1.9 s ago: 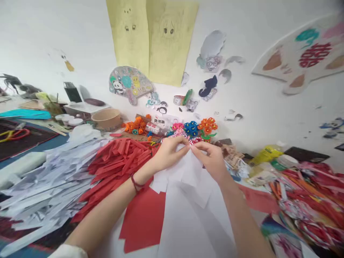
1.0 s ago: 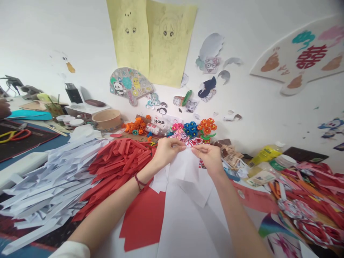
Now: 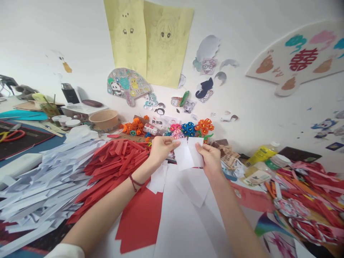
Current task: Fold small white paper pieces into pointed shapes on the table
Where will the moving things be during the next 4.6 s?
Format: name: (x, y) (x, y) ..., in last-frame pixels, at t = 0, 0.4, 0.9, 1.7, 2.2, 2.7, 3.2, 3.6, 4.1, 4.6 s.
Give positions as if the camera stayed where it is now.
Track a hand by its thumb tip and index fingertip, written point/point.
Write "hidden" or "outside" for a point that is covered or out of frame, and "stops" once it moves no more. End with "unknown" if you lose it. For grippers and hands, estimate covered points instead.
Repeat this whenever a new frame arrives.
small white paper piece: (183, 154) (185, 149) (179, 147) (178, 138) (179, 139) (178, 137) (185, 150) (165, 164) (160, 170) (160, 170)
small white paper piece: (196, 151) (200, 145) (195, 149) (200, 144) (203, 146) (201, 144) hidden hidden hidden hidden
larger white paper rectangle: (194, 186) (194, 186) (194, 186) (194, 186) (194, 186) (194, 186) (194, 186) (194, 186) (190, 193) (182, 180)
left hand: (182, 142)/(178, 144) (182, 140)/(180, 143) (183, 144)/(180, 145) (183, 145)/(182, 142) (180, 142)/(176, 145) (181, 142)/(181, 142) (180, 147)/(174, 151) (163, 148)/(156, 153) (173, 171)/(173, 170) (180, 164)/(174, 167)
right hand: (195, 144)/(195, 143) (200, 141)/(199, 140) (193, 146)/(194, 142) (193, 147)/(192, 146) (197, 145)/(199, 147) (196, 144)/(196, 149) (196, 145)/(189, 162) (185, 160)/(186, 168) (189, 180)/(192, 174) (184, 163)/(188, 163)

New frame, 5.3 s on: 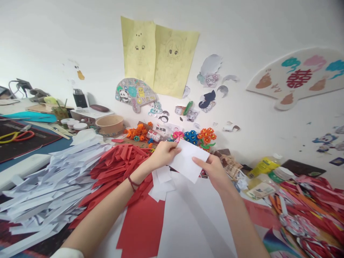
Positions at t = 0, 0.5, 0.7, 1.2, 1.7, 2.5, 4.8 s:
larger white paper rectangle: (189, 161) (188, 159) (187, 157) (192, 161) (187, 157) (187, 157) (170, 165)
left hand: (179, 149)/(171, 155) (181, 149)/(177, 154) (177, 145)/(179, 145) (193, 153)/(193, 157) (189, 152)/(186, 153) (187, 151)/(183, 154) unknown
right hand: (193, 159)/(191, 155) (192, 156)/(191, 158) (192, 156)/(196, 165) (191, 158)/(195, 164) (197, 151)/(193, 167) (191, 155)/(190, 166) (177, 163)/(178, 175)

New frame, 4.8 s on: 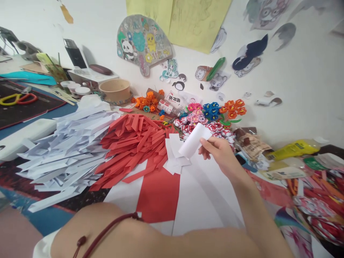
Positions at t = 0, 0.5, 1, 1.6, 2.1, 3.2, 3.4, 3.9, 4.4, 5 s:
larger white paper rectangle: (195, 140) (194, 141) (196, 140) (201, 163) (198, 168) (199, 174) (199, 174) (199, 174) (198, 170) (203, 162)
right hand: (201, 139)/(200, 151) (201, 139)/(200, 152) (204, 138)/(203, 151) (208, 160)/(205, 173) (206, 167)/(206, 178) (211, 168)/(208, 175) (212, 167)/(209, 176) (211, 167)/(209, 175) (209, 166)/(206, 170) (214, 153)/(207, 154)

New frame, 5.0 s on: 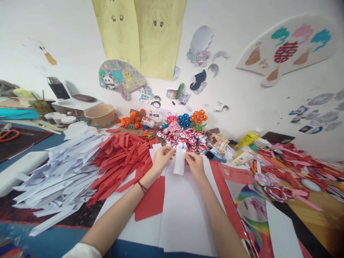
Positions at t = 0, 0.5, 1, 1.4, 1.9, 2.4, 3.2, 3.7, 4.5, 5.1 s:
larger white paper rectangle: (180, 161) (177, 167) (177, 167) (177, 168) (179, 166) (180, 163) (184, 157) (185, 156) (183, 157) (175, 163)
left hand: (175, 148)/(175, 151) (174, 153)/(172, 156) (175, 155)/(172, 159) (175, 157)/(172, 162) (178, 159)/(173, 165) (179, 159)/(173, 166) (178, 157)/(176, 162) (177, 159)/(175, 165) (173, 159)/(175, 161) (171, 156)/(173, 160)
right hand: (185, 153)/(183, 155) (181, 158)/(179, 160) (182, 159)/(180, 161) (182, 159)/(180, 161) (185, 157)/(183, 160) (187, 155)/(185, 160) (194, 152)/(192, 159) (194, 151)/(192, 157) (192, 153)/(189, 158) (184, 158)/(180, 163)

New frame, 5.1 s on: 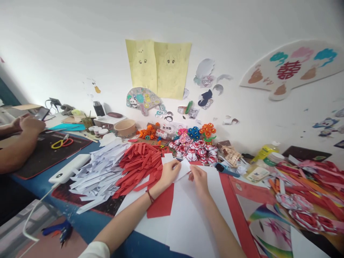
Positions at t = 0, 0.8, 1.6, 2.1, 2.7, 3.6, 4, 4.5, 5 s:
larger white paper rectangle: (183, 171) (183, 179) (194, 169) (190, 170) (187, 182) (184, 173) (180, 173) (189, 167) (185, 178)
left hand: (180, 164)/(182, 168) (184, 171)/(185, 172) (177, 166)/(179, 167) (182, 164)/(182, 168) (182, 167)/(182, 171) (171, 157)/(172, 160) (179, 162)/(180, 166) (186, 171)/(186, 161) (184, 168)/(184, 165)
right hand: (191, 166)/(188, 171) (189, 169)/(187, 169) (209, 164)/(211, 163) (200, 164)/(199, 164) (186, 171)/(185, 172) (194, 171)/(194, 172) (179, 175)/(181, 163) (183, 170)/(187, 160) (189, 170)/(188, 163)

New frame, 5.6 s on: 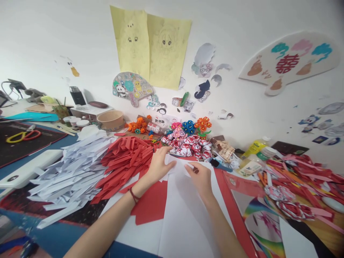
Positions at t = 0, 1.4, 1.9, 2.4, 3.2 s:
larger white paper rectangle: (182, 171) (185, 169) (183, 167) (181, 176) (175, 168)
left hand: (176, 162)/(175, 153) (175, 163)/(176, 165) (176, 158)/(176, 162) (177, 163)/(170, 167) (170, 154)/(166, 161)
right hand: (186, 165)/(185, 166) (196, 166)/(191, 167) (195, 162)/(192, 163) (183, 167)/(181, 169) (186, 175)/(185, 178)

